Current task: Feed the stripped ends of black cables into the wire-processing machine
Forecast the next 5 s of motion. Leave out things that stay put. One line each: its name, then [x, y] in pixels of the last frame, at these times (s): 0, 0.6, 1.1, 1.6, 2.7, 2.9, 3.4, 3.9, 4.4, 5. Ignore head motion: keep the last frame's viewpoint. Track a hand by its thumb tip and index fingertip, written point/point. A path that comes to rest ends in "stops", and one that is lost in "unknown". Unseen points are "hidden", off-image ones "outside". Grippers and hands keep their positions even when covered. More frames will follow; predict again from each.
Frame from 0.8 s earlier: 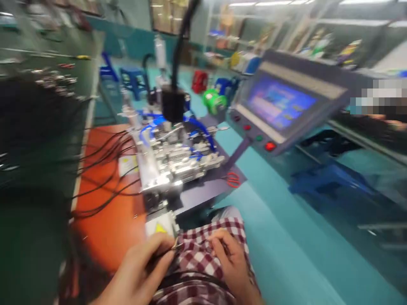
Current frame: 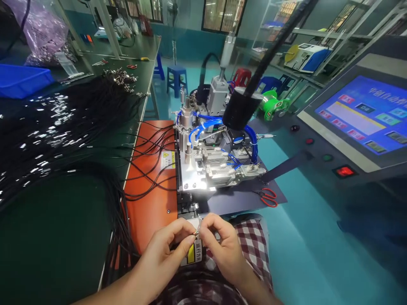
black cable with stripped end: [194, 234] [198, 230] [196, 235] [194, 228] [193, 230] [192, 227] [191, 225] [193, 228] [194, 230] [192, 236]
left hand: [196, 236]/[198, 243] [201, 230]/[199, 240] [199, 234]/[197, 244] [197, 228]/[195, 237] [189, 236]/[193, 236] [188, 234]/[192, 233] [188, 229]/[190, 232] [190, 234]/[192, 237] [198, 229]/[197, 226] [193, 224]/[190, 239]
right hand: [201, 227]/[203, 240] [202, 228]/[203, 237] [203, 232]/[202, 240] [210, 220]/[210, 231] [200, 236]/[200, 238] [202, 244]/[196, 232] [203, 243]/[199, 235] [195, 232]/[196, 244] [194, 236]/[199, 244] [190, 245]/[197, 254]

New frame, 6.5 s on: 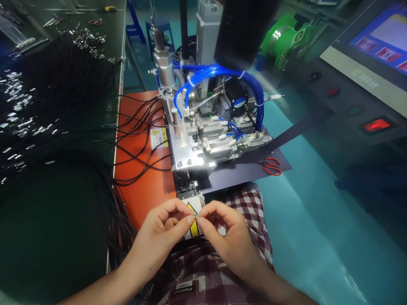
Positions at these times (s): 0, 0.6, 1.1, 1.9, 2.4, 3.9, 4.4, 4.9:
black cable with stripped end: [195, 215] [195, 216] [195, 217] [197, 217] [200, 224] [193, 184] stops
left hand: [198, 215]/[193, 220] [196, 216]/[192, 222] [196, 215]/[192, 221] [197, 217]/[193, 225] [203, 225]/[199, 230] [181, 189]/[192, 184] stops
right hand: [199, 219]/[199, 223] [201, 217]/[200, 221] [198, 218]/[199, 221] [201, 216]/[201, 218] [205, 219]/[208, 226] [200, 178]/[202, 185] stops

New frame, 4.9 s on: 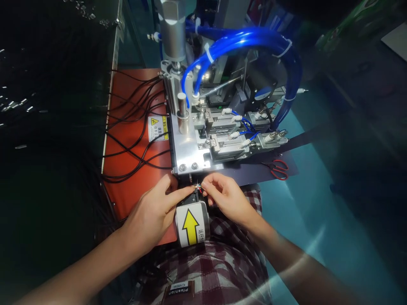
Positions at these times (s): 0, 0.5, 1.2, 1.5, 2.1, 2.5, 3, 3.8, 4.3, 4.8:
black cable with stripped end: [195, 187] [195, 187] [195, 188] [194, 189] [195, 188] [194, 188] [193, 189] [193, 188] [192, 189] [176, 194]
left hand: [180, 197]/[195, 187] [179, 197]/[194, 187] [178, 196]/[193, 189] [179, 197]/[193, 190] [177, 197]/[192, 191] [176, 197]/[192, 191] [177, 197]/[192, 192] [177, 198]/[192, 190] [180, 204]/[194, 193] [151, 223]/[166, 197]
right hand: [202, 182]/[205, 191] [200, 182]/[204, 191] [204, 183]/[207, 192] [202, 192]/[203, 200] [203, 184]/[205, 192] [200, 180]/[201, 188] [201, 182]/[203, 189] [200, 180]/[204, 189] [200, 182]/[202, 192] [197, 185]/[200, 193]

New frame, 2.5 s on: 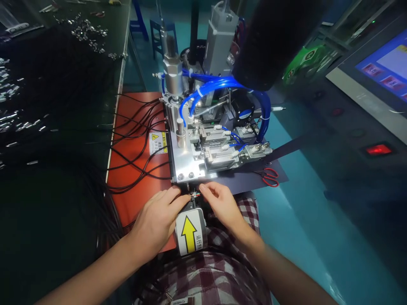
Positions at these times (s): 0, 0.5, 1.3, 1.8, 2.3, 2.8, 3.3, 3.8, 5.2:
black cable with stripped end: [192, 196] [191, 196] [192, 196] [191, 196] [177, 201] [154, 184] stops
black cable with stripped end: hidden hidden hidden hidden hidden hidden [131, 284] [169, 229] [197, 230]
left hand: [177, 204]/[191, 199] [177, 204]/[191, 200] [177, 205]/[191, 198] [180, 211]/[192, 201] [154, 230]/[167, 205] [152, 233]/[158, 207] [122, 244]/[143, 245] [126, 221]/[138, 214] [197, 240]/[207, 220]
right hand: [198, 188]/[199, 196] [199, 190]/[201, 197] [197, 188]/[201, 196] [197, 189]/[200, 200] [195, 192]/[197, 200] [213, 186]/[205, 194] [228, 196]/[224, 202] [214, 217]/[212, 207] [203, 231]/[205, 233]

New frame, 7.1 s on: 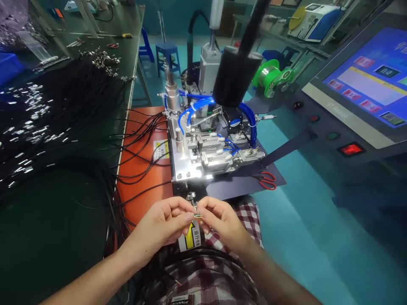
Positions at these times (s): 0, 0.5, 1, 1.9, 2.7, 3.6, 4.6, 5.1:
black cable with stripped end: [193, 214] [195, 212] [194, 218] [196, 209] [194, 207] [194, 208] [194, 209] [190, 195]
left hand: [198, 211]/[196, 215] [198, 212]/[194, 221] [200, 221]/[196, 228] [200, 210]/[194, 221] [199, 206]/[194, 215] [198, 205]/[194, 212] [195, 210]/[195, 215] [184, 199]/[190, 199]
right hand: [197, 209]/[199, 217] [201, 204]/[200, 211] [193, 213]/[196, 218] [201, 203]/[196, 202] [201, 204]/[197, 206] [196, 208]/[199, 212] [197, 208]/[200, 216] [199, 193]/[201, 199]

